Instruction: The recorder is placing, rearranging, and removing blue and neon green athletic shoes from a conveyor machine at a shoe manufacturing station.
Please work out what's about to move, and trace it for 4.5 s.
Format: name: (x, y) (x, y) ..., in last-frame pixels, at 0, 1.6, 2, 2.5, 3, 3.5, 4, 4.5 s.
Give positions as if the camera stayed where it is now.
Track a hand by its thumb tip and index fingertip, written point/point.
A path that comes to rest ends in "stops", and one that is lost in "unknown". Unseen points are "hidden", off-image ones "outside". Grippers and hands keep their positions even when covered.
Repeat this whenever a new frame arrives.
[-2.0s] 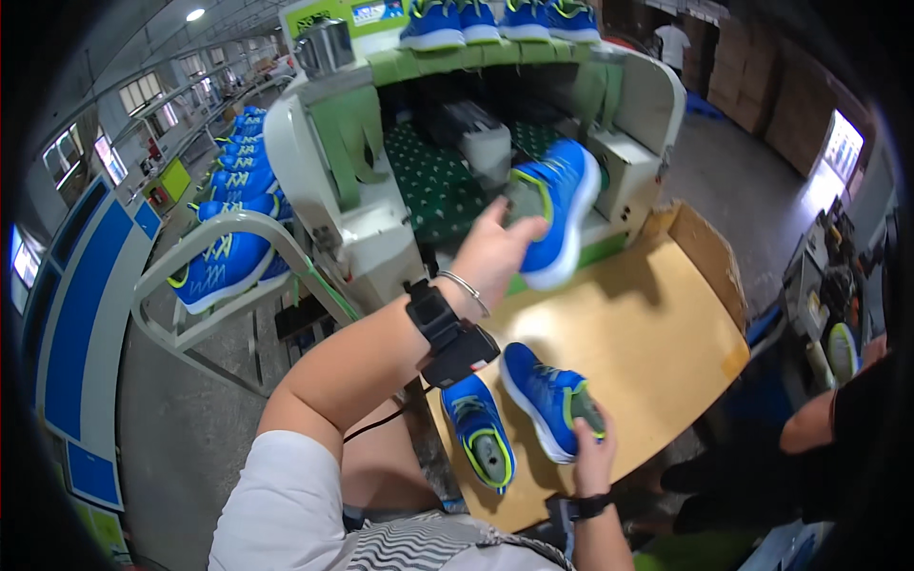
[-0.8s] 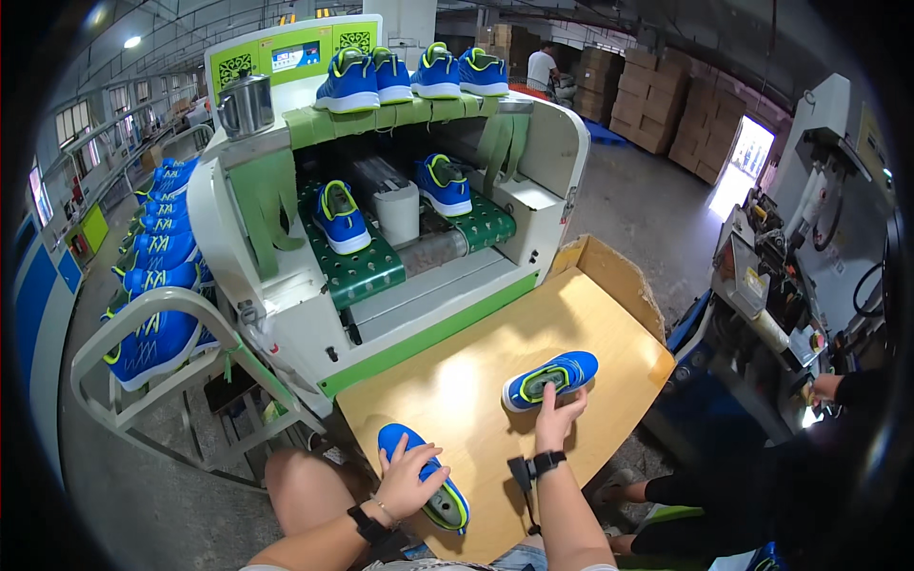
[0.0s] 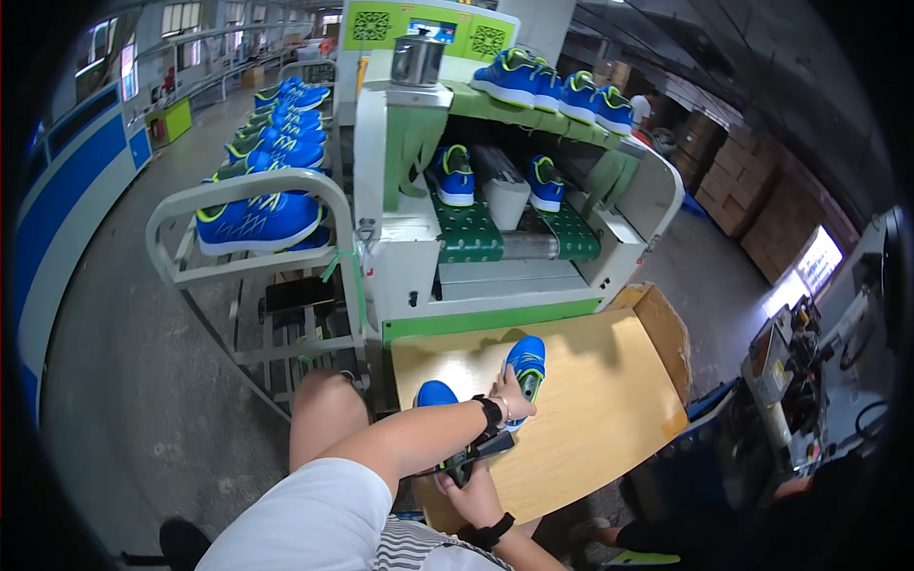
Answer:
blue and neon green sneaker: (440, 421) (603, 189) stops
blue and neon green sneaker: (524, 374) (526, 179) stops
blue and neon green sneaker: hidden (522, 357) (522, 357) (522, 357) (541, 387) (504, 391) (478, 392) (478, 392)
left hand: (535, 411)/(505, 366) (492, 358)/(472, 314) (447, 419)/(437, 386) stops
right hand: (439, 477)/(468, 447) (436, 494)/(451, 455) (434, 496)/(448, 458) (453, 439)/(466, 410) (511, 403)/(548, 394) (497, 399)/(515, 373) (464, 417)/(487, 392) (465, 417)/(489, 391)

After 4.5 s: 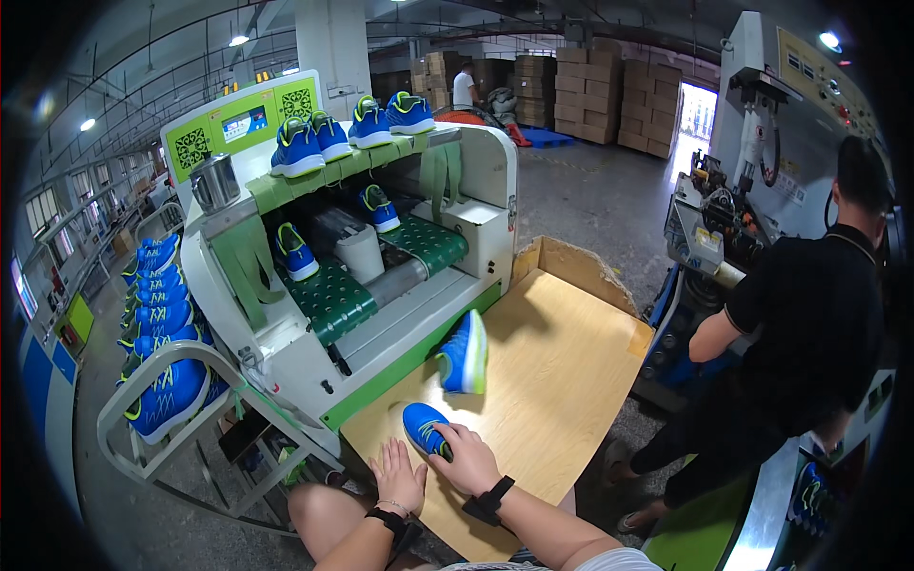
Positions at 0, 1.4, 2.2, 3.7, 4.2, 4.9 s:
blue and neon green sneaker: (430, 431) (473, 453) (530, 440) (397, 222) (389, 214) (389, 214)
blue and neon green sneaker: (464, 353) (464, 353) (502, 376) (316, 272) (309, 258) (309, 258)
blue and neon green sneaker: hidden hidden hidden (448, 369) (485, 388) (422, 447)
right hand: (433, 458)/(438, 425) (484, 471)/(495, 437) (522, 468)/(544, 438) (438, 263)/(432, 232) (495, 377)/(513, 366) (430, 467)/(428, 428)

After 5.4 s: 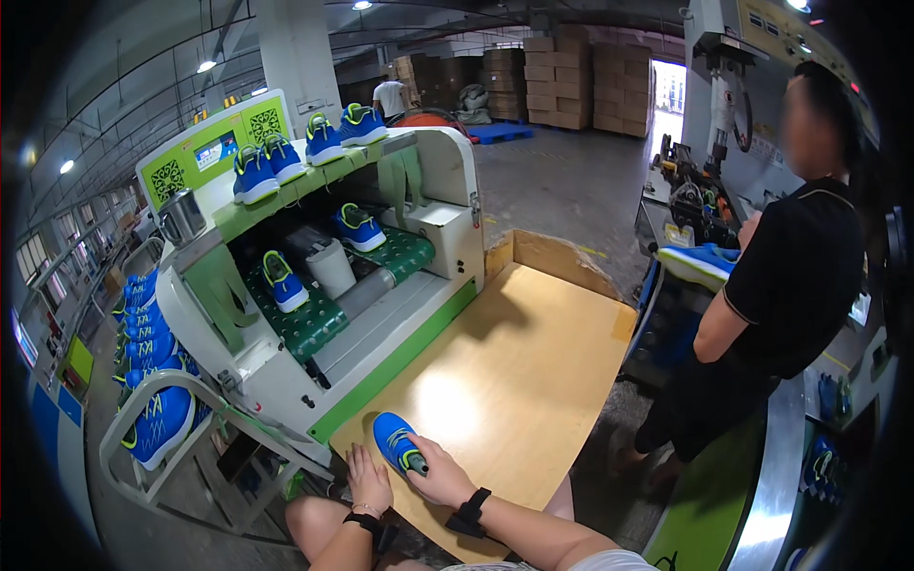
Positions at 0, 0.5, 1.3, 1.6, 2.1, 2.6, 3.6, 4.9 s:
blue and neon green sneaker: (703, 266) (703, 266) (496, 356) (471, 404) (445, 435) (442, 434) (445, 433) (464, 438)
blue and neon green sneaker: hidden hidden hidden hidden hidden hidden (468, 373) (414, 367)
right hand: (411, 471)/(414, 435) (411, 471)/(414, 435) (498, 372)/(515, 344) (477, 432)/(495, 399) (450, 460)/(465, 428) (463, 459)/(473, 427) (465, 458)/(477, 432) (419, 363)/(435, 368)

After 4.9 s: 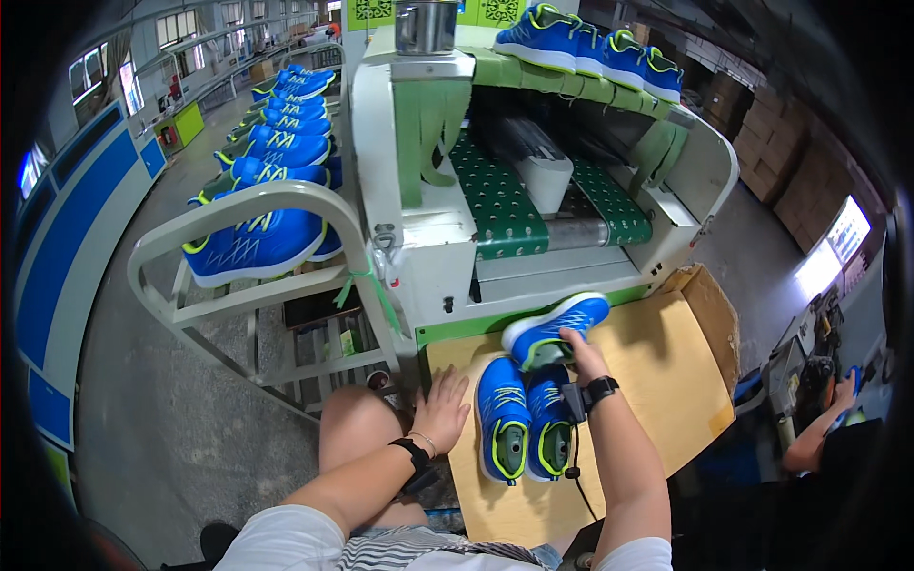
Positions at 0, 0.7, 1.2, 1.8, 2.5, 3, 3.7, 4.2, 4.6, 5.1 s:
blue and neon green sneaker: (503, 418) (503, 418) (503, 418) (503, 418) (506, 404) (489, 385) (479, 378) (487, 383) (493, 380) (482, 392)
blue and neon green sneaker: (550, 424) (550, 406) (567, 329) (502, 173) stops
blue and neon green sneaker: (557, 328) (603, 432) (657, 340) (602, 173) stops
blue and neon green sneaker: hidden hidden (773, 366) (773, 366) (616, 397) (588, 436) (541, 404) (537, 399) (537, 405) (527, 394)
left hand: (467, 408)/(464, 379) (576, 458)/(565, 401) (573, 335)/(541, 279) (543, 348)/(527, 282) (522, 448)/(507, 395) (477, 400)/(483, 357) (476, 380)/(480, 346) (488, 390)/(486, 352) (501, 408)/(500, 366) (543, 467)/(539, 407)
right hand: (564, 329)/(568, 339) (597, 463)/(636, 436) (670, 365)/(678, 353) (587, 325)/(612, 303) (591, 423)/(619, 409) (502, 431)/(549, 406) (486, 421)/(539, 388) (492, 430)/(542, 390) (518, 444)/(544, 422) (572, 366)/(572, 341)

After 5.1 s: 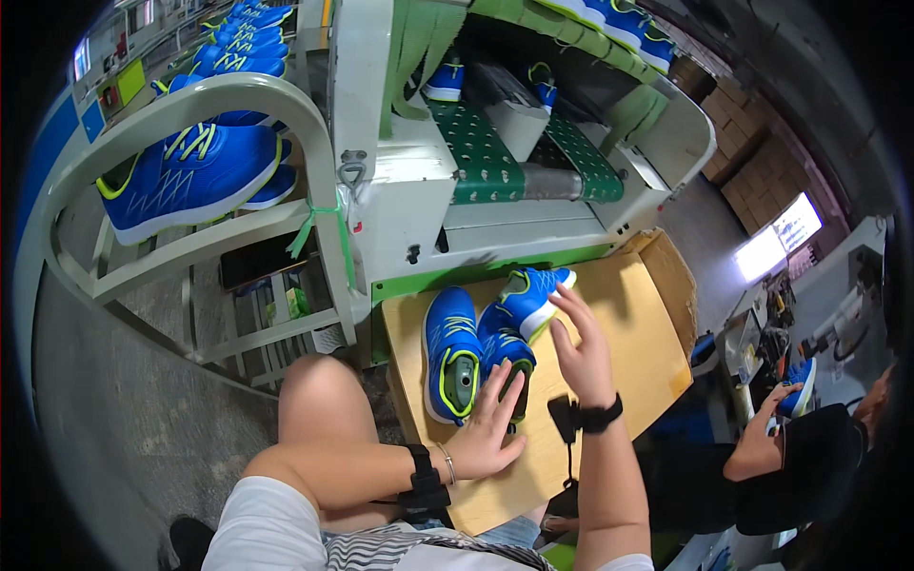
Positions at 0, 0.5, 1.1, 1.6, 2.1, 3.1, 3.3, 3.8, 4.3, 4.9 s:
blue and neon green sneaker: (536, 300) (576, 338) (549, 346) (551, 356) (551, 356) (551, 356) (551, 356) (551, 356) (551, 356) (548, 334)
blue and neon green sneaker: hidden hidden hidden hidden (592, 314) (592, 314) (592, 314) (592, 314) (587, 298) (592, 355)
left hand: (524, 436)/(520, 371) (533, 422)/(517, 356) (525, 414)/(535, 365) (516, 424)/(541, 387) (519, 435)/(549, 395) (504, 432)/(533, 388) (503, 431)/(531, 389) (507, 433)/(533, 392) (509, 448)/(539, 414) (554, 375)/(530, 322)
right hand: (551, 326)/(551, 299) (556, 388)/(588, 348) (544, 384)/(585, 350) unknown

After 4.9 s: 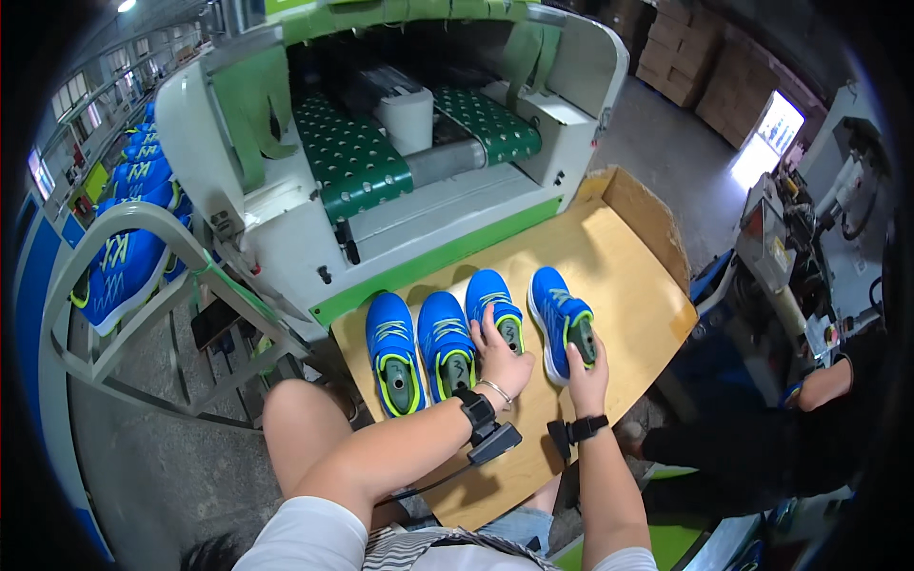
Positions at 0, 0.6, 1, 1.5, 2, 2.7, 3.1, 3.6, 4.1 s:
blue and neon green sneaker: (447, 347) (447, 347) (447, 347) (458, 351) (459, 351) (456, 354) (408, 202) (377, 150) (377, 150)
blue and neon green sneaker: (494, 314) (353, 119) (327, 116) stops
blue and neon green sneaker: (561, 323) (477, 103) (451, 89) stops
blue and neon green sneaker: hidden (769, 372) (769, 372) (769, 372) (587, 259) (506, 368) (526, 373) (554, 204) (435, 86)
left hand: (526, 355)/(485, 306) (406, 130)/(342, 116) (493, 402)/(454, 344) (499, 408)/(456, 350) (504, 414)/(462, 356) (484, 395)/(443, 335) (435, 229)/(370, 153) (432, 262)/(376, 204) (440, 346)/(415, 295)
right hand: (574, 347)/(590, 333) (510, 145)/(505, 96) (475, 381)/(466, 353) (514, 270)/(519, 236) (608, 256)/(637, 272) (537, 417)/(559, 370) (510, 430)/(554, 389) (590, 282)/(617, 256) (505, 222)/(534, 185)

